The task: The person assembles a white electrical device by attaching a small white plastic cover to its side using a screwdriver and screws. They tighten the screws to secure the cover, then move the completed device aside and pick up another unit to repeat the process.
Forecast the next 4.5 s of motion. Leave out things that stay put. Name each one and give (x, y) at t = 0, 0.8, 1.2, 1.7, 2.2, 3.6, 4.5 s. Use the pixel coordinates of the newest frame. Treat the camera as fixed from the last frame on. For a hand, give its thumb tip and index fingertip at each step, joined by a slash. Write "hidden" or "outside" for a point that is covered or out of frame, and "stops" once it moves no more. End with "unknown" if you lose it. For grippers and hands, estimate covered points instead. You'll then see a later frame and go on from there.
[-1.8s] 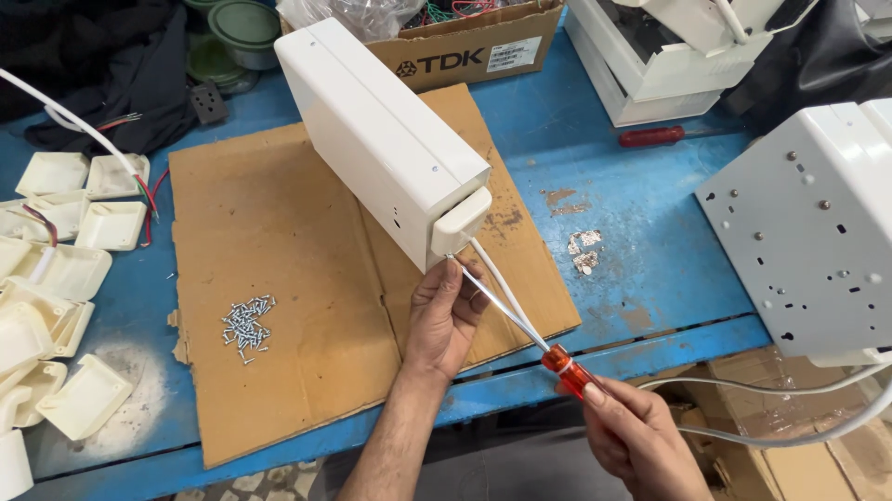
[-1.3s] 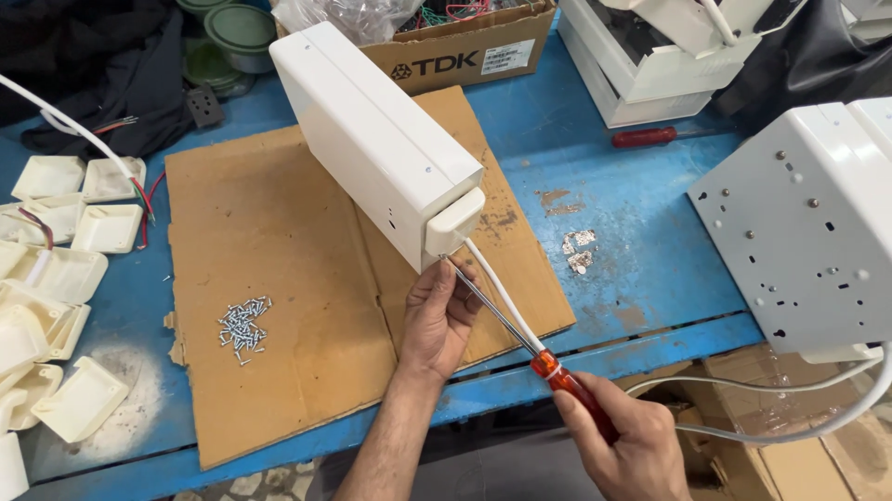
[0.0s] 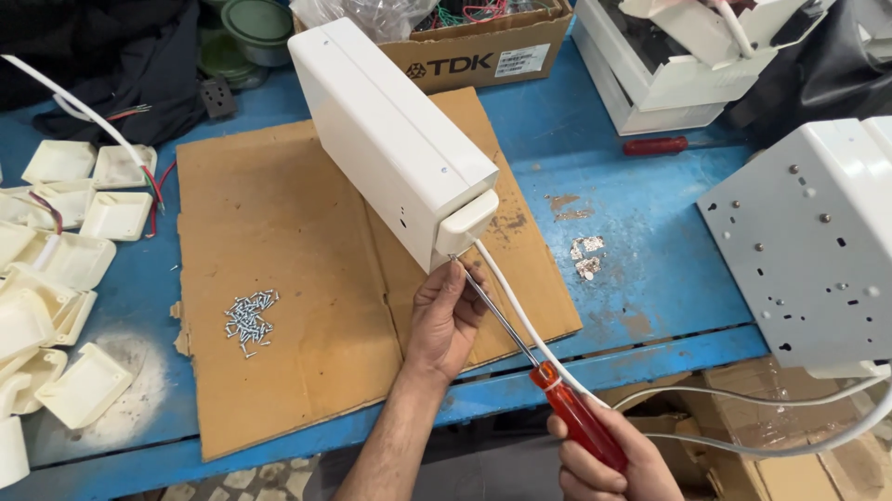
long screwdriver with red-orange handle: (539, 370) (538, 368) (536, 366) (535, 370) (532, 368) (588, 352) (600, 311)
left hand: (453, 271)/(467, 270) (449, 270)/(462, 270) (448, 270)/(460, 270) (447, 269)/(461, 269) (446, 270)/(458, 268) (449, 275)/(467, 276) (515, 239)/(535, 235)
right hand: (597, 398)/(558, 431) (594, 404)/(566, 394) (594, 391)/(550, 426) (580, 399)/(545, 427) (585, 399)/(551, 421) (620, 408)/(611, 375) (630, 370)/(652, 333)

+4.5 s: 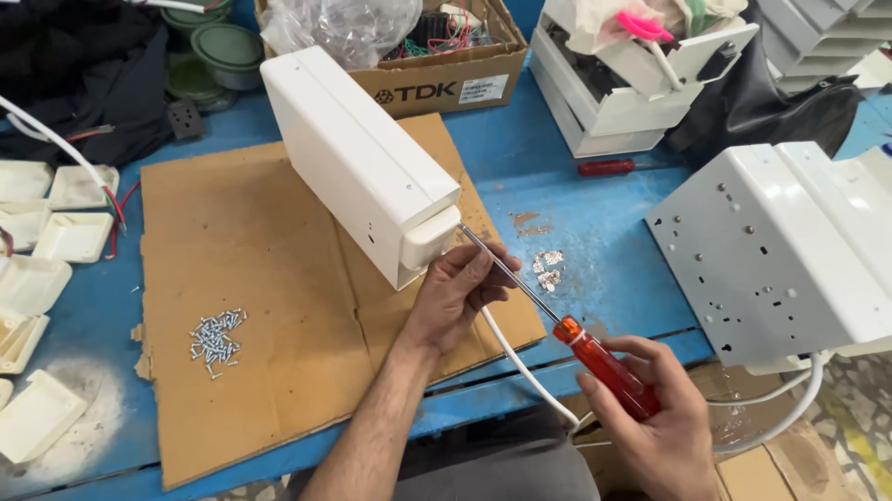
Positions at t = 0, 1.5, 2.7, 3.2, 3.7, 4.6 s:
long screwdriver with red-orange handle: (562, 324) (564, 315) (562, 320) (559, 321) (560, 316) (578, 312)
left hand: (482, 257)/(501, 253) (494, 249)/(501, 256) (505, 253)/(503, 265) (496, 253)/(502, 258) (496, 249)/(497, 260) (453, 236)/(461, 179)
right hand: (589, 379)/(609, 344) (629, 371)/(622, 352) (620, 376)/(612, 353) (601, 375)/(608, 340) (608, 356)/(591, 344) (617, 348)/(610, 324)

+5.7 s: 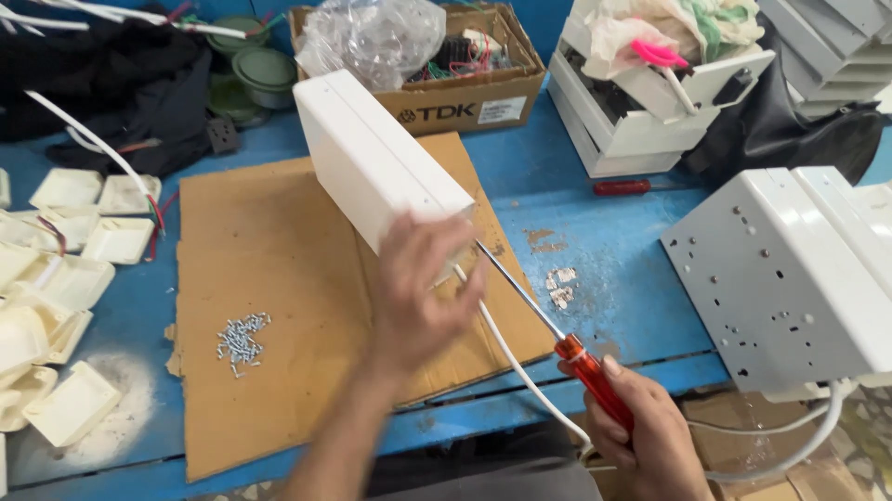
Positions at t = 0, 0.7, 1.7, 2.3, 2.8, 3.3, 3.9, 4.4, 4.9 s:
left hand: (475, 262)/(472, 235) (509, 285)/(528, 278) (516, 282)/(524, 275) (512, 277)/(525, 270) (473, 253)/(479, 254) (443, 239)/(445, 245) (444, 239)/(448, 242) (481, 266)/(494, 264) (514, 284)/(535, 290)
right hand: (615, 358)/(590, 390) (599, 357)/(593, 345) (672, 363)/(626, 366) (659, 386)/(628, 401) (604, 397)/(621, 355) (601, 380)/(595, 345) (586, 375)/(580, 342) (607, 361)/(561, 356) (577, 390)/(595, 345)

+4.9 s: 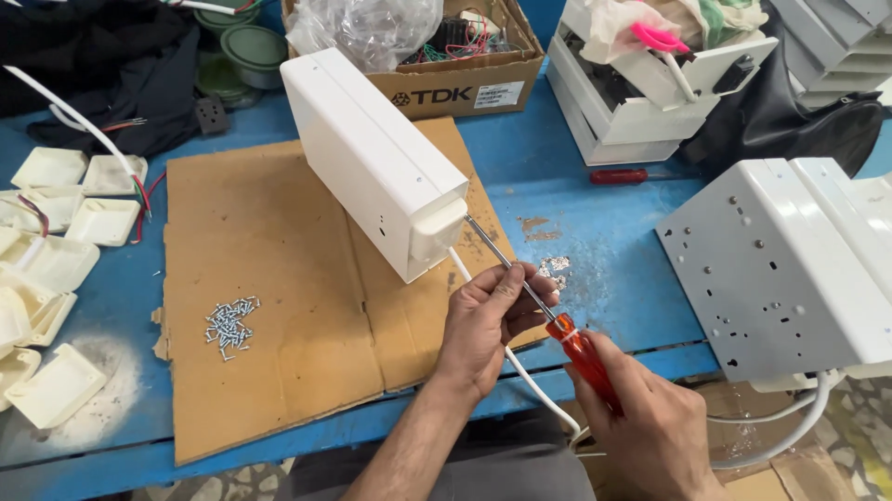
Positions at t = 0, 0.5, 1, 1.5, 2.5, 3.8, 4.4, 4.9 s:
left hand: (514, 269)/(535, 276) (517, 266)/(538, 271) (516, 264)/(536, 269) (515, 263)/(532, 269) (511, 258)/(524, 264) (503, 253)/(514, 258) stops
right hand: (576, 375)/(594, 330) (613, 346)/(573, 351) (581, 364)/(601, 324) (617, 340)/(581, 373) (619, 345)/(577, 348) (611, 350)/(597, 343) (612, 350)/(583, 362) (625, 346)/(592, 383)

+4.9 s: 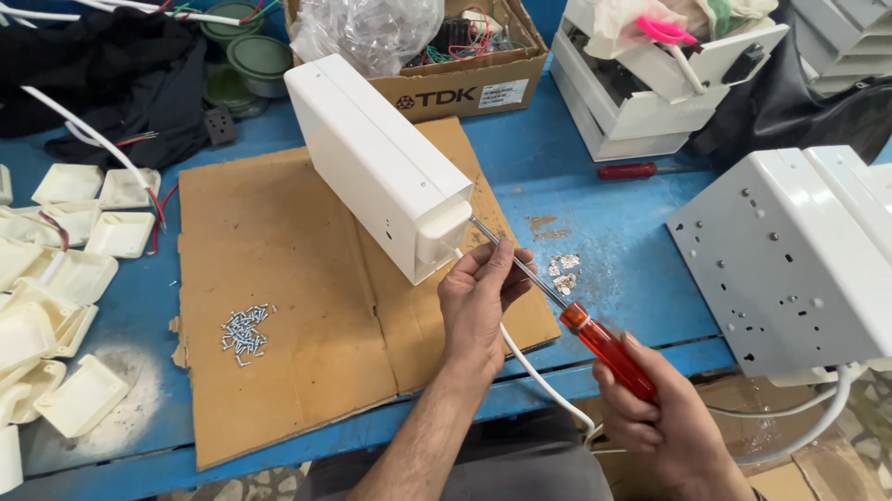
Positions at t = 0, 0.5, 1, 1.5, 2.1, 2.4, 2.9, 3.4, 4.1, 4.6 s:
long screwdriver with red-orange handle: (569, 312) (565, 313) (568, 311) (568, 309) (565, 307) (566, 307) (565, 307) (563, 341) (511, 361) (502, 363)
left hand: (504, 245)/(515, 248) (502, 245)/(513, 250) (506, 245)/(517, 248) (501, 244)/(516, 243) (498, 241)/(511, 242) (498, 242)/(512, 243) (497, 243)/(512, 246) (483, 262)/(500, 257) (438, 277)/(457, 277) (439, 290)/(454, 284)
right hand: (636, 340)/(602, 379) (605, 364)/(611, 343) (634, 341)/(600, 373) (599, 348)/(605, 338) (592, 339)/(589, 330) (598, 336)/(587, 345) (598, 327)/(583, 357) (595, 381)/(595, 366) (523, 404)/(538, 372) (541, 388)/(508, 414)

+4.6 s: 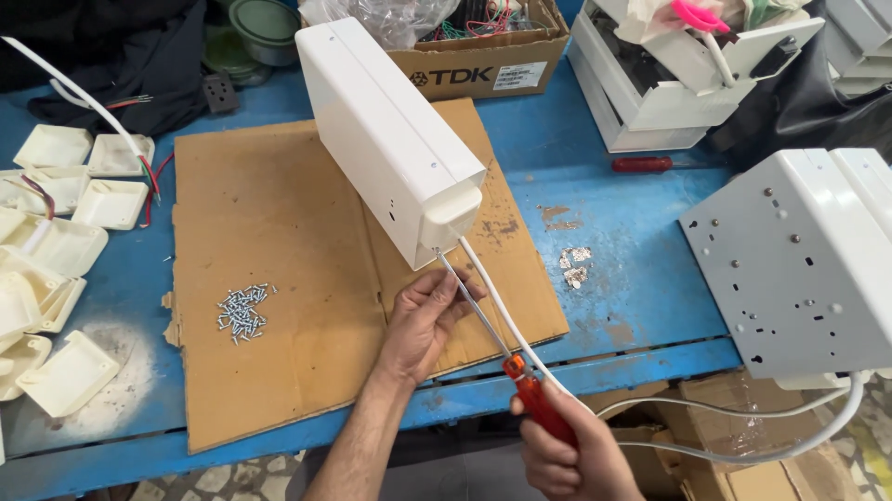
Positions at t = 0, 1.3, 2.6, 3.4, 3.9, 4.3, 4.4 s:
long screwdriver with red-orange handle: (511, 360) (517, 353) (506, 352) (505, 350) (501, 350) (495, 345) (495, 345)
left hand: (449, 282)/(465, 276) (447, 276)/(463, 272) (439, 274)/(458, 270) (437, 272)/(454, 271) stops
right hand: (551, 388)/(516, 413) (530, 390)/(537, 367) (514, 393)/(527, 343) (525, 381)/(504, 361) (517, 381)/(500, 364) (524, 373)/(491, 370) (525, 372)/(490, 374)

